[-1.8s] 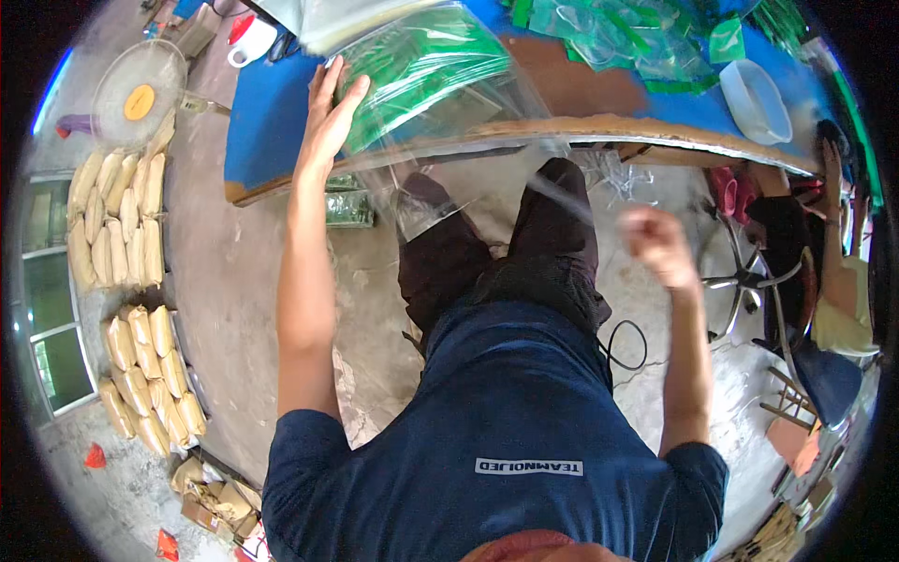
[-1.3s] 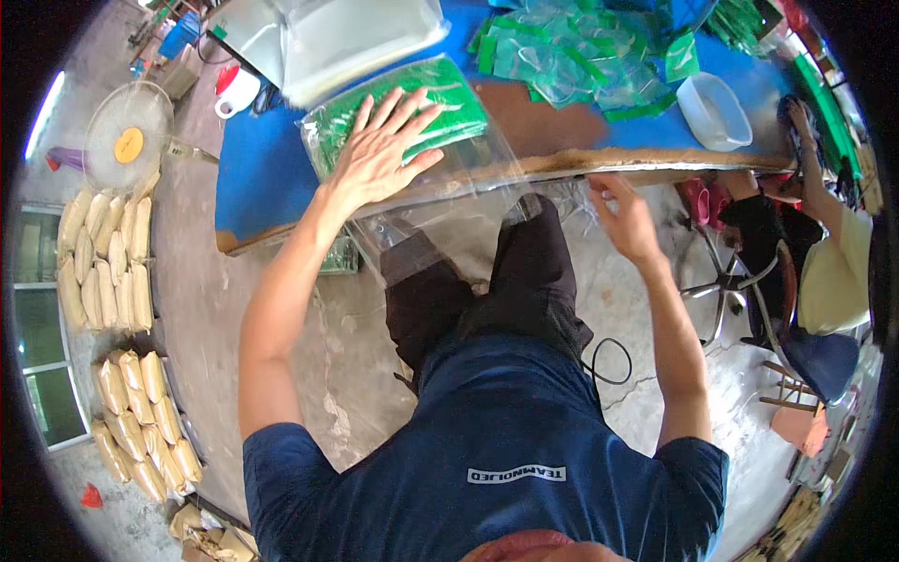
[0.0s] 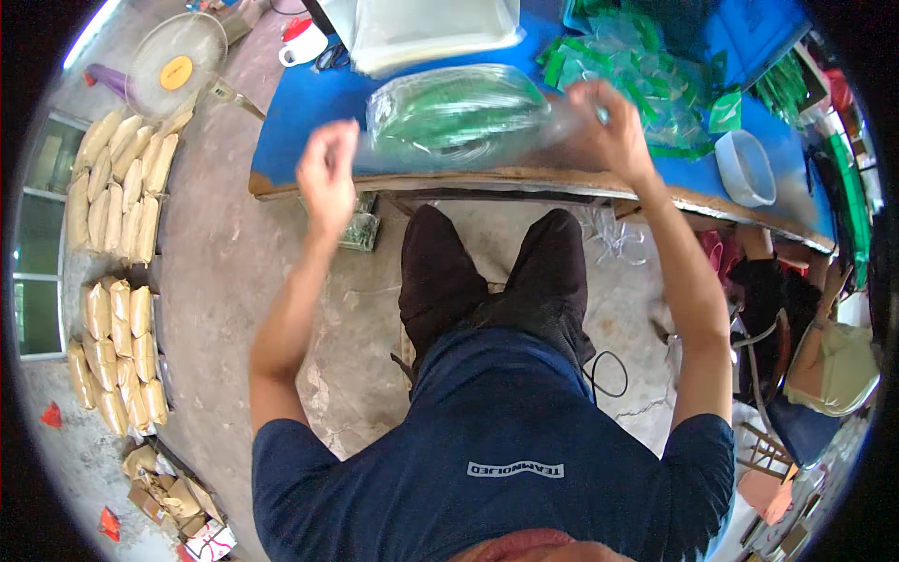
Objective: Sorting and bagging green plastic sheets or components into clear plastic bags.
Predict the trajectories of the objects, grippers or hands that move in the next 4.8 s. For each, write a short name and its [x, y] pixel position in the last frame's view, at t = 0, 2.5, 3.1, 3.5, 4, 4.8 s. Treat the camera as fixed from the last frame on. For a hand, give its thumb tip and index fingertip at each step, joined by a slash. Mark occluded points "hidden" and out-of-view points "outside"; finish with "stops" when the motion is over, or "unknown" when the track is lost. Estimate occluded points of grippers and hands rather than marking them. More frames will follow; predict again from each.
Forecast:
clear bag filled with green packets: [457, 115] [460, 116] [468, 128] [462, 147] [454, 133] [430, 147]
left hand: [352, 136]/[354, 132] [308, 71]/[320, 69] [341, 129]/[348, 139] [367, 142]/[360, 170] [337, 133]/[341, 140] [348, 145]/[330, 143]
right hand: [576, 100]/[576, 90] [589, 31]/[583, 40] [563, 101]/[570, 129] [550, 139]/[555, 166] [531, 123]/[549, 136] [480, 96]/[530, 72]

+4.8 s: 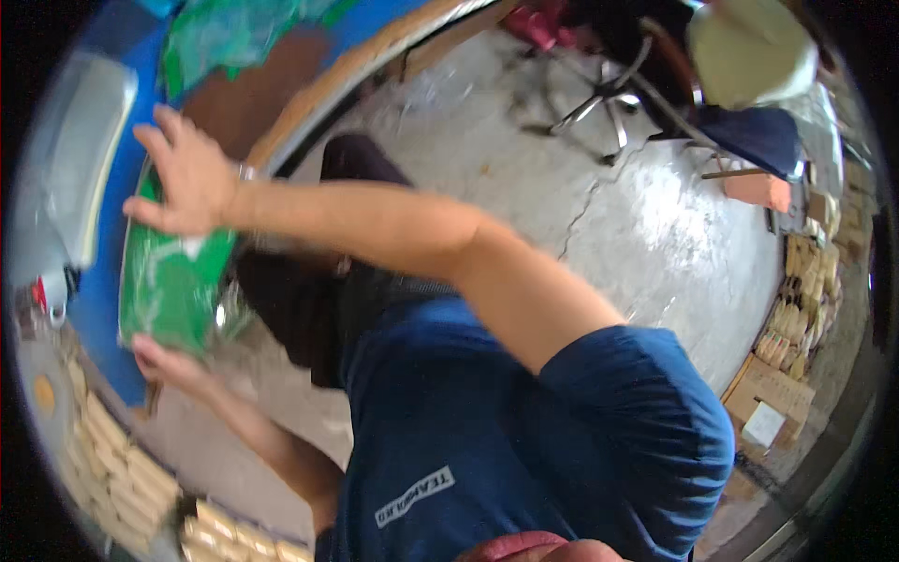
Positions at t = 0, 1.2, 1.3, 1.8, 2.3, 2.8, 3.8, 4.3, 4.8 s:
clear bag filled with green packets: [171, 267] [289, 405] [291, 396] [258, 399] [232, 328] stops
stack of green and clear packets: hidden hidden hidden hidden hidden hidden [205, 280] [210, 292] [197, 335]
left hand: [137, 343]/[135, 340] [282, 391]/[287, 365] [297, 400]/[296, 376] [303, 456]/[298, 442] [252, 326]/[251, 320] [267, 298]/[266, 290] [227, 294]/[224, 282] [225, 296]/[214, 285] [227, 341]/[199, 327]
right hand: [135, 214]/[149, 129] outside [404, 36]/[407, 34] [415, 115]/[413, 108] [263, 45]/outside [181, 140]/[192, 63] [183, 214]/[178, 183] [225, 203]/[207, 166] [238, 244]/[206, 247]

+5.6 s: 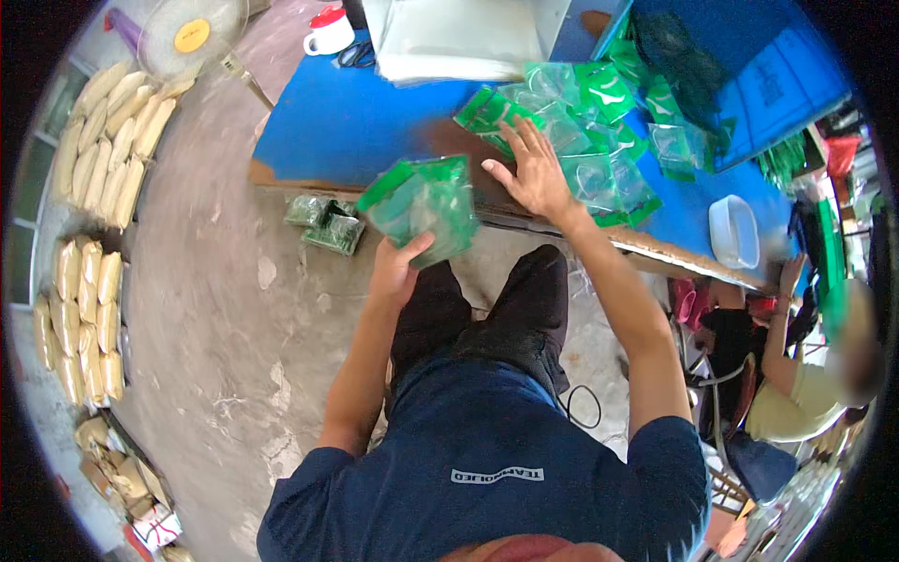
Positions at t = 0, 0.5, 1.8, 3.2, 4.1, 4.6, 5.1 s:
stack of green and clear packets: [421, 208] [421, 186] [447, 215] [459, 218] [432, 234] [447, 204] [442, 202]
left hand: [431, 235]/[425, 213] [430, 220]/[407, 178] [439, 232]/[447, 221] [460, 235]/[465, 220] [425, 258]/[439, 233] [450, 228]/[450, 210] [442, 226]/[443, 207]
right hand: [490, 175]/[502, 143] [505, 182]/[494, 177] [539, 201]/[564, 188] [514, 201]/[508, 187] [511, 237]/[528, 188] [524, 161]/[511, 141] [498, 163]/[505, 164]

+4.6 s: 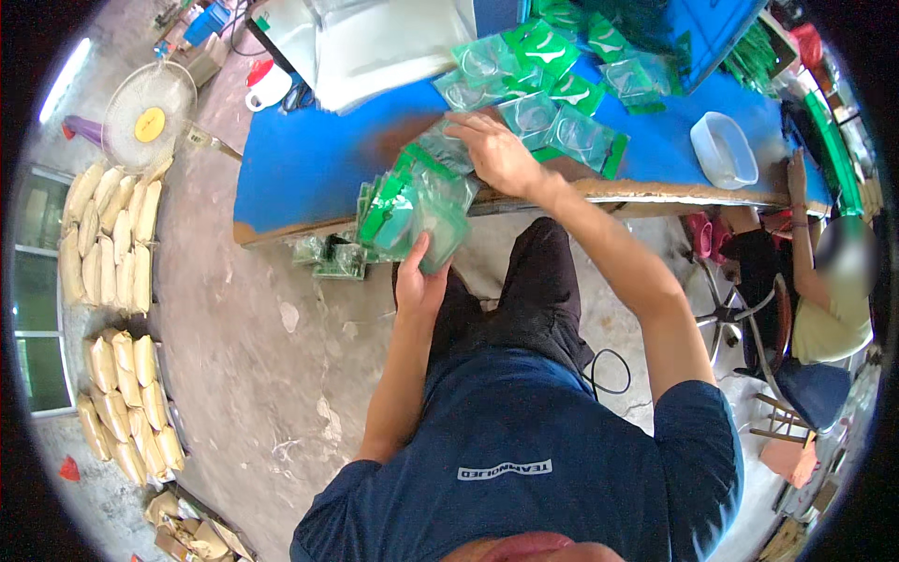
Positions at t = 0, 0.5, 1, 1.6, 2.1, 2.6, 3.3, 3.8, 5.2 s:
stack of green and clear packets: [414, 214] [409, 213] [433, 209] [415, 226] [378, 229] [396, 237] [419, 224] [408, 231] [394, 231]
green and clear packet: hidden hidden hidden hidden hidden [506, 82] [506, 82] [485, 123] [498, 170]
left hand: [422, 236]/[420, 218] [414, 236]/[413, 217] [432, 237]/[426, 216] [422, 264]/[423, 236] [387, 256]/[386, 236] [403, 270]/[399, 248] [421, 254]/[419, 225] [409, 262]/[415, 239] [406, 273]/[397, 235]
right hand: [471, 147]/[452, 133] [448, 159]/[456, 157] [523, 133]/[542, 130] [470, 90]/[487, 70] [431, 134]/[447, 111] [460, 163]/[473, 110] [470, 144]/[477, 166] [487, 139]/[489, 132] [506, 191]/[502, 180]

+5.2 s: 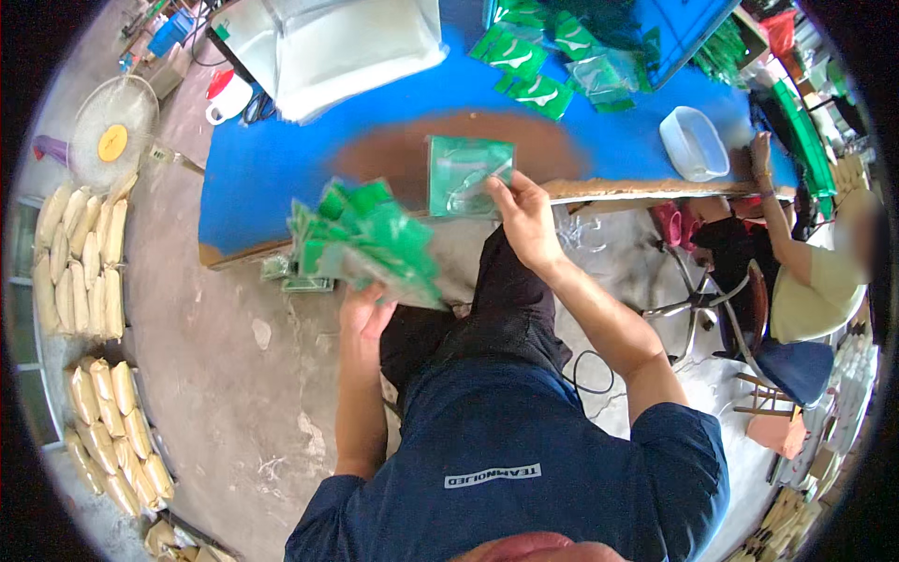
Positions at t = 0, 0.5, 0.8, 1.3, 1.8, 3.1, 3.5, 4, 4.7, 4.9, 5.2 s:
stack of green and clear packets: [365, 242] [395, 228] [382, 243] [379, 232] [376, 233] [401, 214] [393, 229] [380, 226] [381, 233] [382, 229] [377, 242]
green and clear packet: [508, 52] [508, 52] [469, 84] [455, 100] [447, 117] hidden hidden hidden hidden hidden hidden
green and clear packet: [539, 94] [539, 94] [535, 115] [530, 133] [528, 137] hidden hidden hidden hidden hidden hidden
green and clear packet: hidden hidden [503, 58] [503, 58] [503, 58] [478, 79] hidden hidden hidden hidden hidden
green and clear packet: hidden hidden hidden hidden [611, 76] [611, 76] [611, 81] [477, 119] [480, 129] [477, 120] [424, 205]
left hand: [379, 285]/[368, 246] [397, 272]/[387, 232] [387, 279]/[385, 248] [387, 271]/[383, 245] [387, 273]/[380, 242] [406, 250]/[409, 224] [393, 263]/[396, 237] [377, 263]/[378, 236] [386, 269]/[384, 239] [383, 267]/[387, 238] [380, 270]/[379, 242]
right hand: [478, 196]/[474, 185] [463, 107]/[470, 104] [473, 115]/[485, 91] [470, 129]/[482, 112] [469, 135]/[472, 114] [474, 114]/[486, 103] [584, 57]/[612, 47] [470, 146]/[456, 104] [449, 225]/[424, 204] [450, 154]/[456, 131] [421, 187]/[416, 186]

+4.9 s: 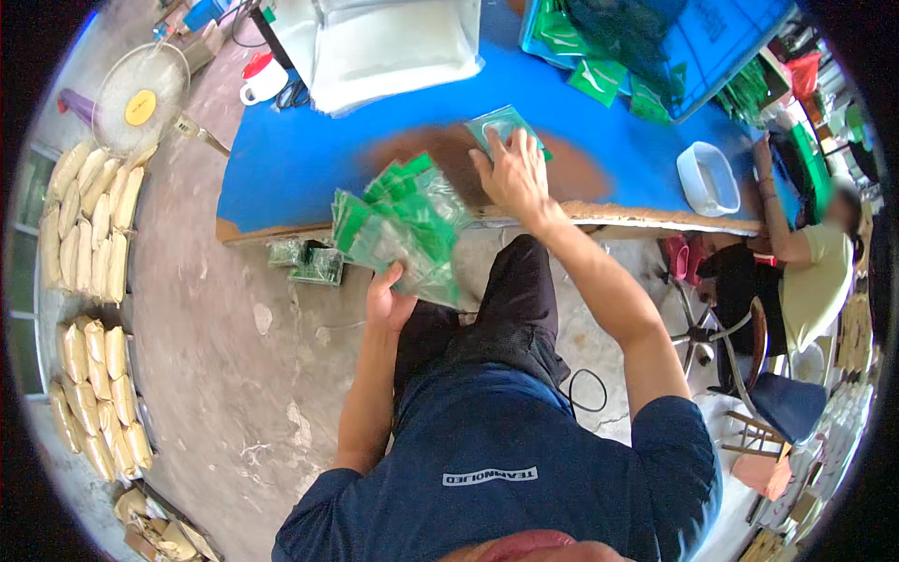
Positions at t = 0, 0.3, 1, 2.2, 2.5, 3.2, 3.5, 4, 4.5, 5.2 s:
stack of green and clear packets: [399, 230] [393, 242] [438, 139] [472, 127] [465, 151] [466, 147] [444, 151] [459, 187] [471, 198] [566, 164]
green and clear packet: [503, 135] [444, 211] hidden hidden hidden hidden hidden hidden hidden hidden
left hand: [396, 267]/[403, 239] [393, 269]/[394, 242] [448, 183]/[428, 134] [471, 167]/[453, 130] [461, 188]/[413, 115] [462, 186]/[433, 130] [464, 185]/[433, 138] [392, 162]/[412, 135] [409, 154]/[424, 143] [391, 72]/[378, 76]
right hand: [473, 165]/[482, 143] [443, 194]/[437, 192] [451, 187]/[477, 117] [460, 151]/[466, 128] [475, 176]/[491, 117] [471, 166]/[487, 125] [446, 188]/[452, 93] [451, 190]/[473, 150] [446, 205]/[457, 166] [593, 149]/[571, 141]

